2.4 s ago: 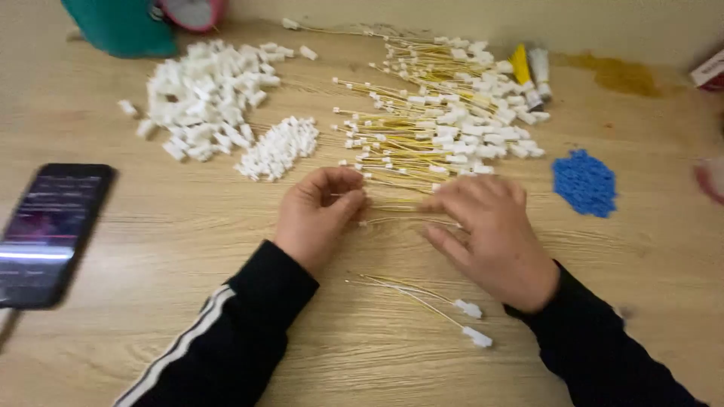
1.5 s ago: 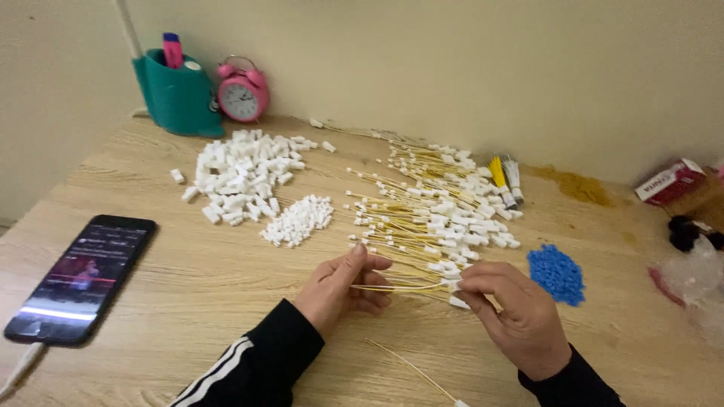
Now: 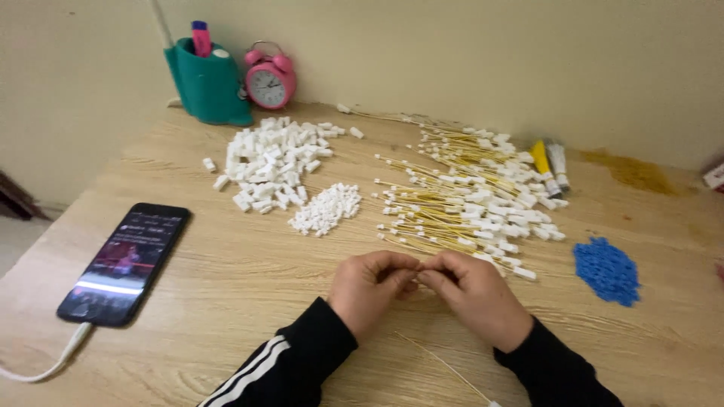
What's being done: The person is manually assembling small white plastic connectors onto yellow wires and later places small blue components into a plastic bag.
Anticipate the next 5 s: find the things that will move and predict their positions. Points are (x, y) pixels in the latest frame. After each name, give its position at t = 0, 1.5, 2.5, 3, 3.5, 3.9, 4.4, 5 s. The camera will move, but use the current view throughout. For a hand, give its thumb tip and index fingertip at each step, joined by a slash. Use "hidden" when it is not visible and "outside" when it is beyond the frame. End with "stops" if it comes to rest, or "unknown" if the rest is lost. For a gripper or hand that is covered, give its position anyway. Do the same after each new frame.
yellow and white wire pair with white connector: hidden (420, 285) (440, 282) (443, 284) (444, 286) (444, 288) (442, 287) (440, 279)
left hand: (414, 272)/(420, 267) (333, 242)/(333, 245) (400, 264)/(406, 259) (402, 270)/(407, 264) (405, 274)/(408, 266) (407, 277)/(413, 271) (407, 273)/(410, 268) (398, 267)/(403, 264)
right hand: (422, 277)/(421, 278) (424, 285)/(422, 290) (433, 273)/(429, 279) (434, 273)/(432, 283) (435, 274)/(436, 286) (432, 278)/(439, 293) (428, 274)/(422, 283) (428, 280)/(421, 276)

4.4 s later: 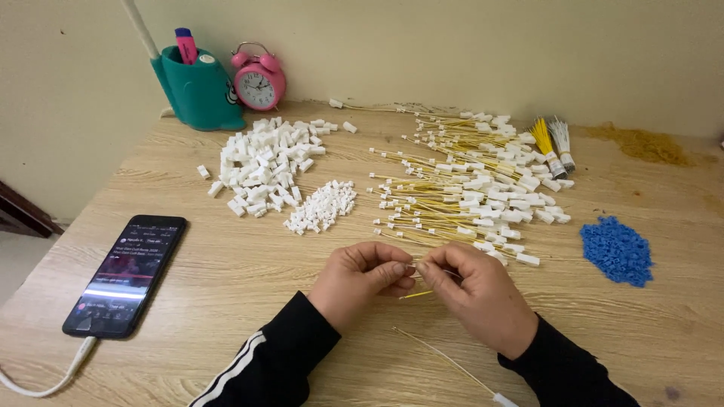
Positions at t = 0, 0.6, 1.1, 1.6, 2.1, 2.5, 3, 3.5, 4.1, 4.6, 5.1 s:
yellow and white wire pair with white connector: (451, 360) (451, 360) (451, 360) (451, 360) (451, 360) (451, 360) (451, 360) (451, 360) (463, 319) (447, 284) (449, 291)
left hand: (403, 268)/(407, 263) (395, 262)/(400, 258) (397, 263)/(402, 258) (399, 265)/(404, 261) (402, 265)/(405, 263) (403, 266)/(406, 265) (404, 263)/(407, 264) (381, 249)/(386, 230) (400, 259)/(417, 267) (401, 264)/(410, 262) (405, 266)/(411, 267)
right hand: (423, 268)/(418, 278) (422, 274)/(416, 270) (421, 269)/(430, 280) (421, 270)/(431, 281) (420, 272)/(427, 280) (419, 271)/(426, 280) (417, 271)/(420, 278) (445, 289)/(446, 271) (508, 341)/(513, 342) (492, 308)/(493, 310) (488, 315)/(493, 314)

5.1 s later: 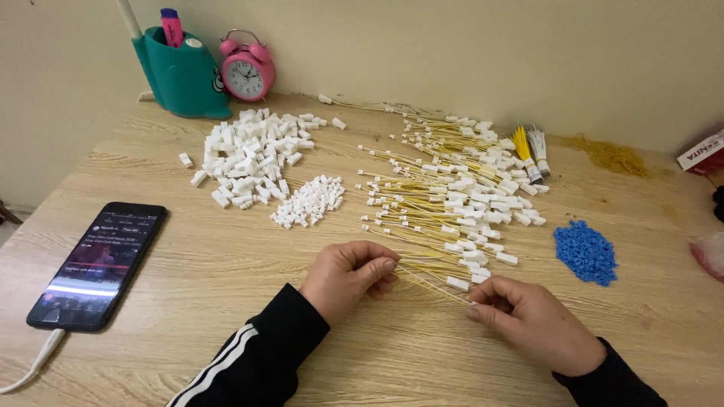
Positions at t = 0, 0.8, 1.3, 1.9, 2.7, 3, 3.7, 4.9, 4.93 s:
yellow and white wire pair with white connector: (436, 286) (418, 285) (408, 284) (399, 296) (415, 282) (415, 283) (417, 279) stops
left hand: (391, 263)/(397, 264) (401, 271)/(405, 269) (333, 231)/(337, 228) (313, 216)/(307, 225) (379, 254)/(388, 253) (386, 263)/(396, 258) (382, 257)/(387, 249) (383, 261)/(389, 258) (383, 261)/(390, 258)
right hand: (469, 311)/(473, 310) (408, 271)/(406, 278) (399, 280)/(396, 284) (393, 292)/(394, 297) (406, 279)/(405, 279) (406, 279)/(404, 278) (410, 274)/(407, 274) stops

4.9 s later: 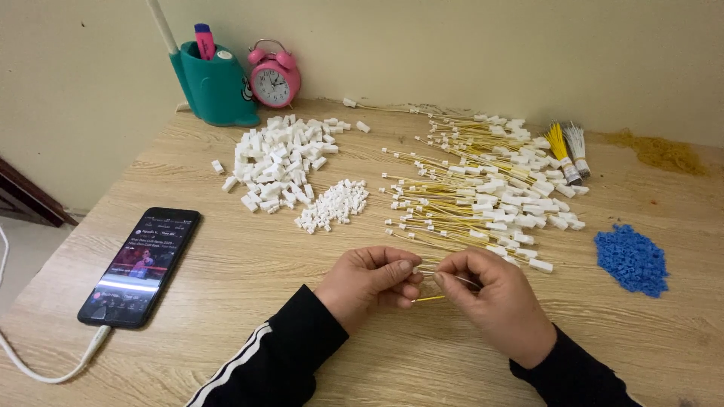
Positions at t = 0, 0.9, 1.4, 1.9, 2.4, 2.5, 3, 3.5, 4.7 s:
right hand: (439, 277)/(439, 278) (439, 281)/(435, 280) (429, 276)/(426, 271) (414, 301)/(407, 300) (429, 283)/(430, 285) (429, 279)/(431, 285) (433, 283)/(433, 287) (435, 281)/(431, 282) (432, 283)/(435, 290)

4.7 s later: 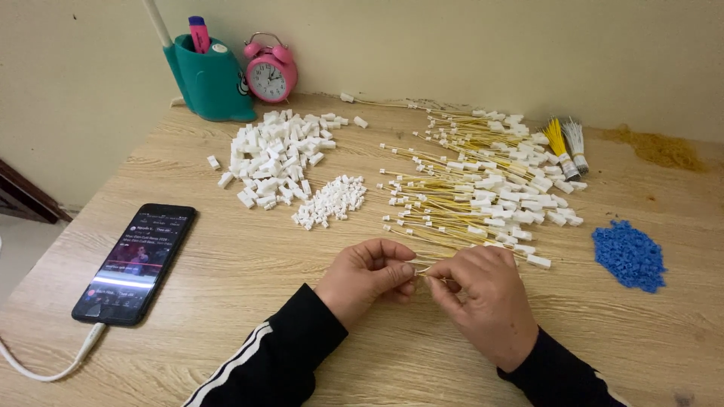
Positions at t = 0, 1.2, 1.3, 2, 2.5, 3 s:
yellow and white wire pair with white connector: (441, 271) (443, 264) (439, 257) (437, 258) (445, 265) (439, 257)
small white plastic connector: (414, 267) (403, 253) stops
left hand: (410, 271)/(410, 260) (398, 256)/(398, 242) (388, 248)/(386, 235) (375, 258)/(396, 248) (385, 258)/(396, 252) (367, 212)/(375, 189)
right hand: (430, 279)/(433, 287) (432, 269)/(430, 263) (444, 259)/(440, 258) (448, 264)/(446, 257) (471, 272)/(469, 266) (455, 281)/(459, 252)

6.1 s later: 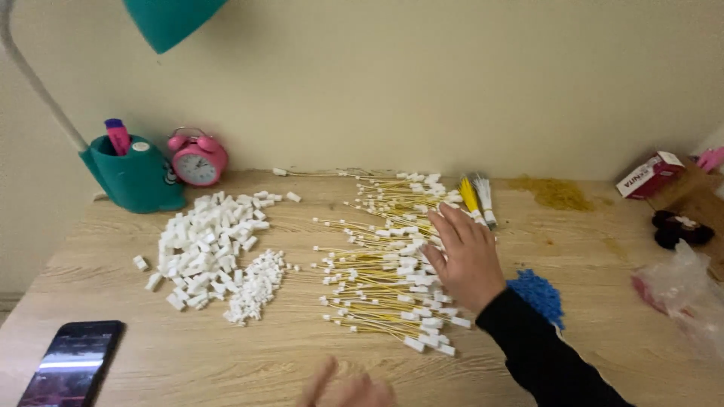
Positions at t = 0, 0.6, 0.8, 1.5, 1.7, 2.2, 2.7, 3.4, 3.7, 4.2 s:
pile of yellow wires with white connectors: (396, 262) (399, 266) (400, 266) (388, 283) (391, 285) (386, 302) (380, 339) (388, 362) stops
left hand: (385, 391)/outside (380, 354)/(374, 337) (348, 357)/(328, 286) (321, 302)/(303, 257) (312, 296)/(299, 259) (313, 298)/(296, 262) (318, 294)/(294, 257) (343, 355)/(327, 298) (318, 344)/(306, 297) (333, 350)/(320, 302)
right hand: (425, 246)/(431, 213) (378, 191)/(386, 175) (378, 194)/(386, 179) (383, 214)/(390, 206) (382, 210)/(389, 200) (378, 227)/(386, 219) (363, 256)/(372, 237) (360, 274)/(368, 249) (410, 273)/(405, 263) (447, 281)/(453, 267)

